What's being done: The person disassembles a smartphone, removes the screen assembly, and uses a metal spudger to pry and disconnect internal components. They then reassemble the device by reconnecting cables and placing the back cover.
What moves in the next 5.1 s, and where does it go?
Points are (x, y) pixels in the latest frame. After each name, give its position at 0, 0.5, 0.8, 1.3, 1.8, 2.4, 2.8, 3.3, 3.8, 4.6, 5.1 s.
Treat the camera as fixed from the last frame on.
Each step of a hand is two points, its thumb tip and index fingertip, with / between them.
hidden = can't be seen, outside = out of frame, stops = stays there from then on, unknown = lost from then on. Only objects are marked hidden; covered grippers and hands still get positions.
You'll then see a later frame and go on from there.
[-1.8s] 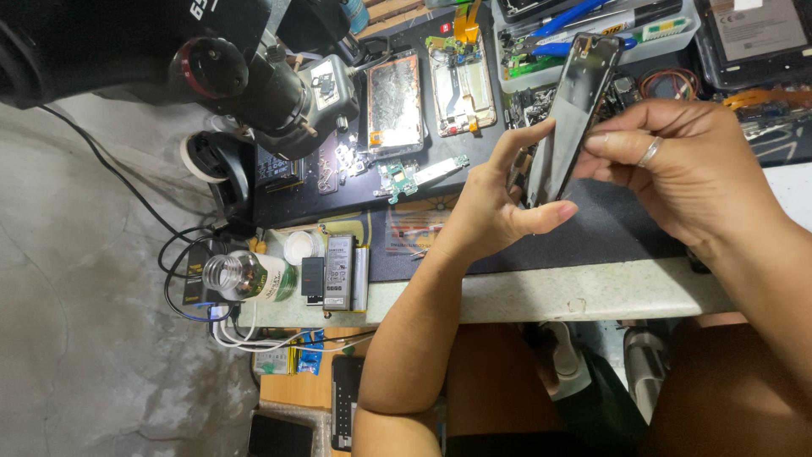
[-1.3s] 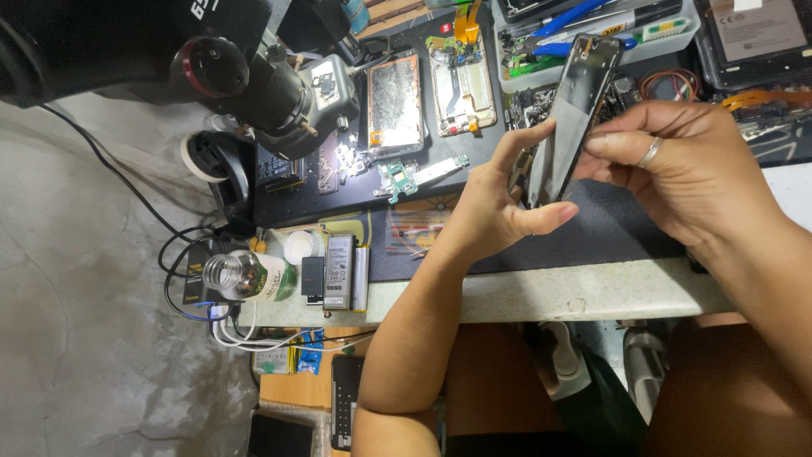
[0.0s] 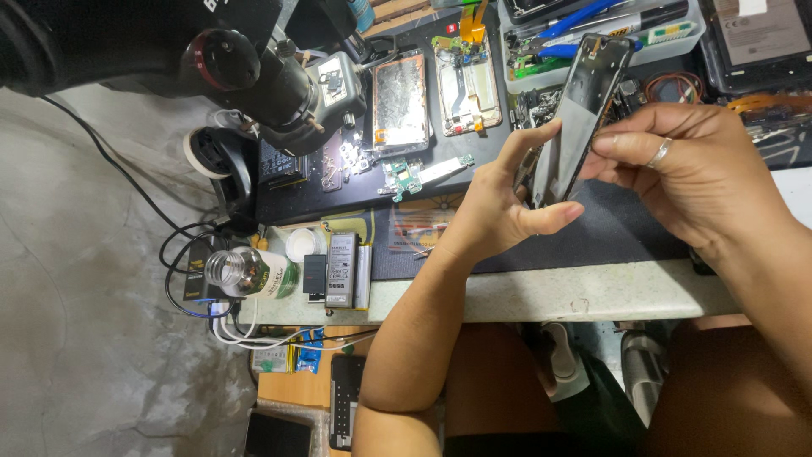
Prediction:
smartphone frame with screen: (579, 122) (581, 120) (581, 121) (586, 120) (587, 121) (585, 124) (585, 121) (585, 122) (586, 122) (585, 125) (578, 173)
left hand: (578, 213)/(560, 126) (579, 214)/(558, 126) (583, 214)/(558, 129) (581, 216)/(559, 130) (582, 218)/(560, 131) (582, 216)/(558, 131) (581, 217)/(561, 126) (581, 221)/(560, 131) (584, 221)/(560, 132) (577, 226)/(561, 133) (509, 198)/(558, 193)
right hand: (610, 136)/(604, 142) (612, 137)/(606, 140) (611, 138)/(605, 140) (633, 116)/(628, 116) (628, 120)/(622, 119) (627, 121)/(621, 118) (636, 111)/(628, 111) (635, 109)/(626, 111) (637, 112)/(628, 114) (637, 116)/(626, 120) (651, 118)/(657, 68)

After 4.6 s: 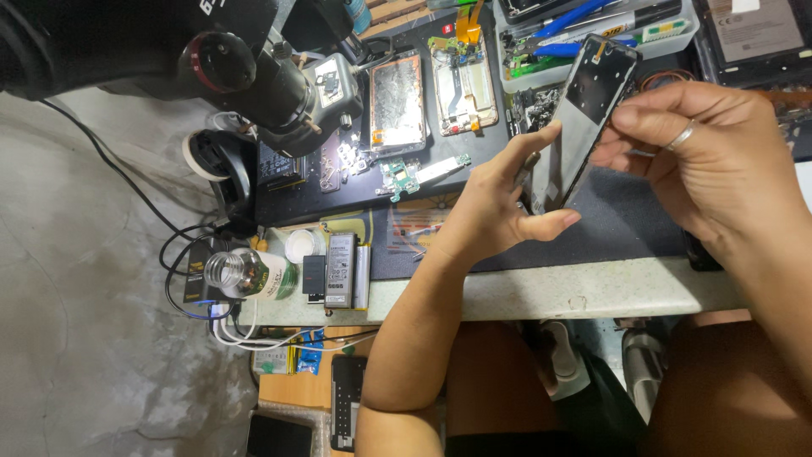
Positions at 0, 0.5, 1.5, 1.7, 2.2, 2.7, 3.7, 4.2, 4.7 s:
smartphone frame with screen: (581, 123) (575, 171) (563, 279) (561, 278) (556, 253) (529, 263) (517, 260) stops
metal spudger with blade tip: hidden (502, 177) (449, 160) (448, 158) (443, 268) (530, 343) (550, 329) (543, 324) (553, 300)
left hand: (575, 225)/(557, 131) (505, 198)/(554, 192) (450, 142)/(458, 126) (441, 135)/(449, 127) (448, 268)/(441, 258) (541, 319)/(543, 303) (561, 323)/(556, 300) (554, 321)/(551, 300) (566, 313)/(559, 305)
right hand: (632, 114)/(622, 117) (647, 115)/(652, 65) (581, 311)/(555, 231) (585, 317)/(552, 240) (625, 285)/(612, 206) (587, 313)/(582, 235) (596, 324)/(571, 246) (595, 323)/(571, 246) (585, 322)/(573, 245)

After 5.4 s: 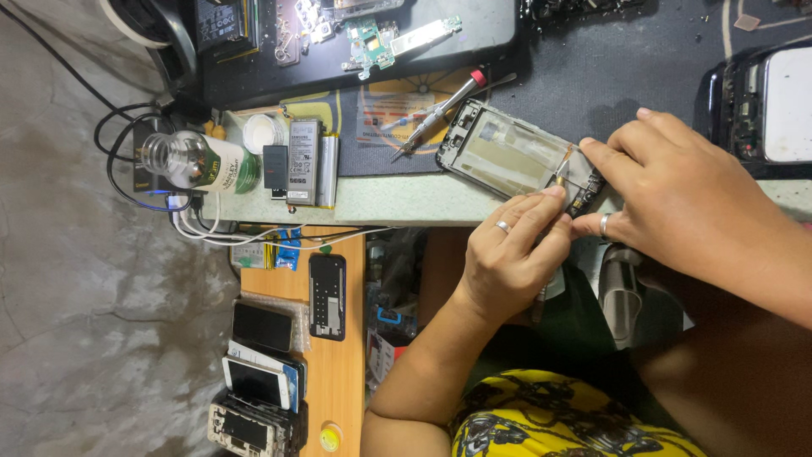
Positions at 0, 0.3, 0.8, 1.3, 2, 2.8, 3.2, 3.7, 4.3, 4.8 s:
metal spudger with blade tip: (557, 203) (556, 204) (551, 219) (555, 210) (559, 198) (552, 224) (550, 232) stops

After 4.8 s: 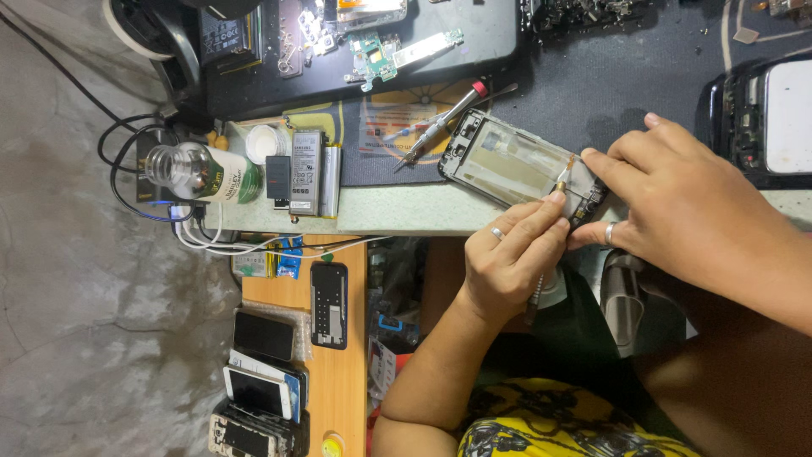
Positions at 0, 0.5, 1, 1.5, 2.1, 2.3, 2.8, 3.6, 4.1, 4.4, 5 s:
metal spudger with blade tip: (548, 241) (552, 251) (552, 254) (553, 255) (552, 258) (554, 258) (555, 251) (554, 250) (555, 252) stops
left hand: (564, 225)/(560, 216) (563, 225)/(565, 223) (566, 225)/(568, 220) (568, 225)/(567, 222) (567, 228)/(565, 227) (570, 229)/(567, 229) (570, 222)/(564, 224) (569, 221)/(563, 225) (570, 223)/(564, 228) (570, 226)/(567, 228) (570, 247)/(568, 243)
right hand: (603, 235)/(592, 151) (586, 197)/(571, 152) (611, 185)/(579, 164) (610, 185)/(578, 161) (611, 175)/(595, 164) (607, 178)/(597, 166) (591, 180)/(600, 163) (597, 146)/(605, 137) (613, 149)/(612, 129) (597, 176)/(592, 137) (594, 154)/(606, 145)

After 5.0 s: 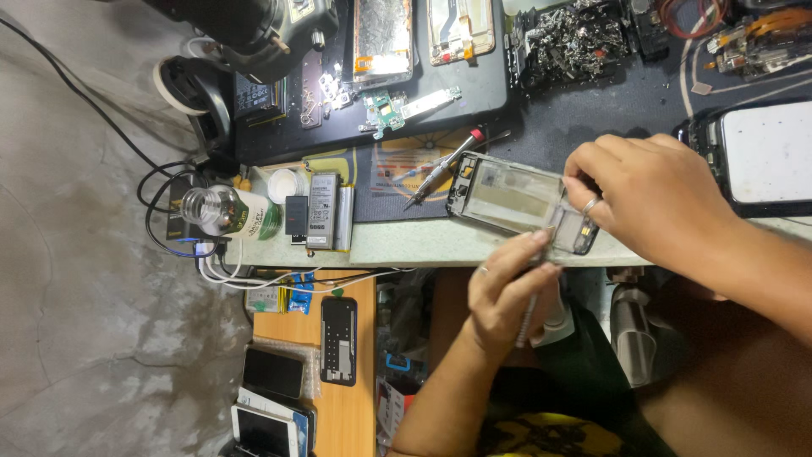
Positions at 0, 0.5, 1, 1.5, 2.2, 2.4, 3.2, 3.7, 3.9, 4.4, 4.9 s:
smartphone frame with screen: (523, 202) (543, 195) (534, 185) (532, 194) (531, 189) (532, 189) (535, 190) (537, 189) (535, 186) (542, 186) (551, 184)
metal spudger with blade tip: (537, 277) (466, 188) (461, 213) (465, 214) (464, 212) (466, 213) (469, 215) (453, 226) (413, 248) (473, 227) (493, 236)
left hand: (553, 269)/(548, 263) (515, 183)/(490, 151) (502, 193)/(486, 183) (500, 191)/(489, 182) (501, 191)/(487, 182) (502, 192)/(488, 181) (503, 193)/(488, 184) (490, 204)/(470, 171) (442, 220)/(425, 173) (514, 203)/(509, 191) (538, 221)/(529, 214)
right hand: (570, 189)/(580, 180) (608, 172)/(590, 160) (592, 188)/(581, 180) (591, 185)/(577, 175) (583, 190)/(588, 178) (583, 185)/(586, 176) (585, 179)/(587, 177) (589, 176)/(590, 172) (589, 169)/(588, 171) (585, 167)/(584, 168) (583, 166)/(581, 168)

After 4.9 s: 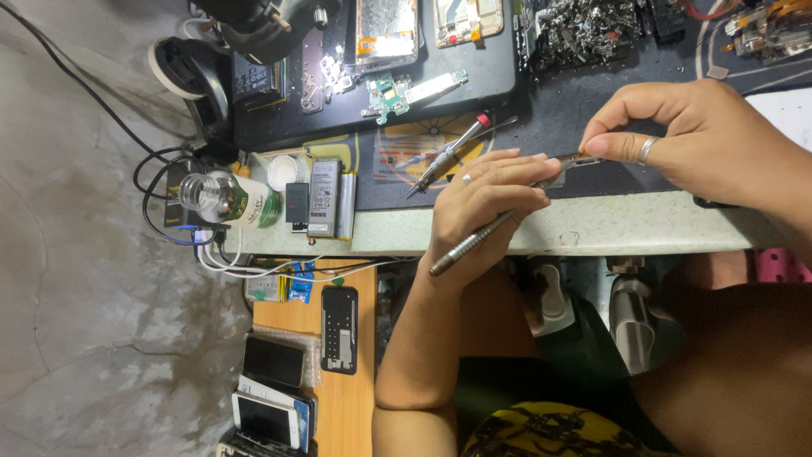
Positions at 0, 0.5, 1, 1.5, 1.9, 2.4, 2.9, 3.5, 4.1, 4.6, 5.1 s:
smartphone frame with screen: (558, 166) (562, 167) (565, 163) (568, 163) (572, 162) (573, 161) (572, 161) (574, 159) (569, 155) (548, 167) (550, 168)
metal spudger with blade tip: (500, 218) (509, 220) (511, 217) (512, 218) (516, 218) (517, 219) (515, 216) (516, 216) (505, 219) (479, 218) (483, 215)
left hand: (546, 203)/(537, 195) (550, 197)/(544, 193) (552, 195)/(544, 191) (553, 194)/(546, 191) (556, 193)/(548, 191) (553, 190)/(548, 192) (552, 192)/(547, 190) (556, 192)/(551, 191) (547, 196)/(536, 193) (522, 193)/(516, 190) (525, 194)/(517, 194)
right hand: (591, 149)/(588, 152) (593, 148)/(589, 147) (590, 143)/(589, 143) (590, 145)/(589, 144) (592, 143)/(589, 143) (593, 142)/(589, 142) (589, 139)/(588, 141) (593, 138)/(587, 141) (601, 162)/(591, 146) (580, 163)/(555, 145) (575, 171)/(561, 152)

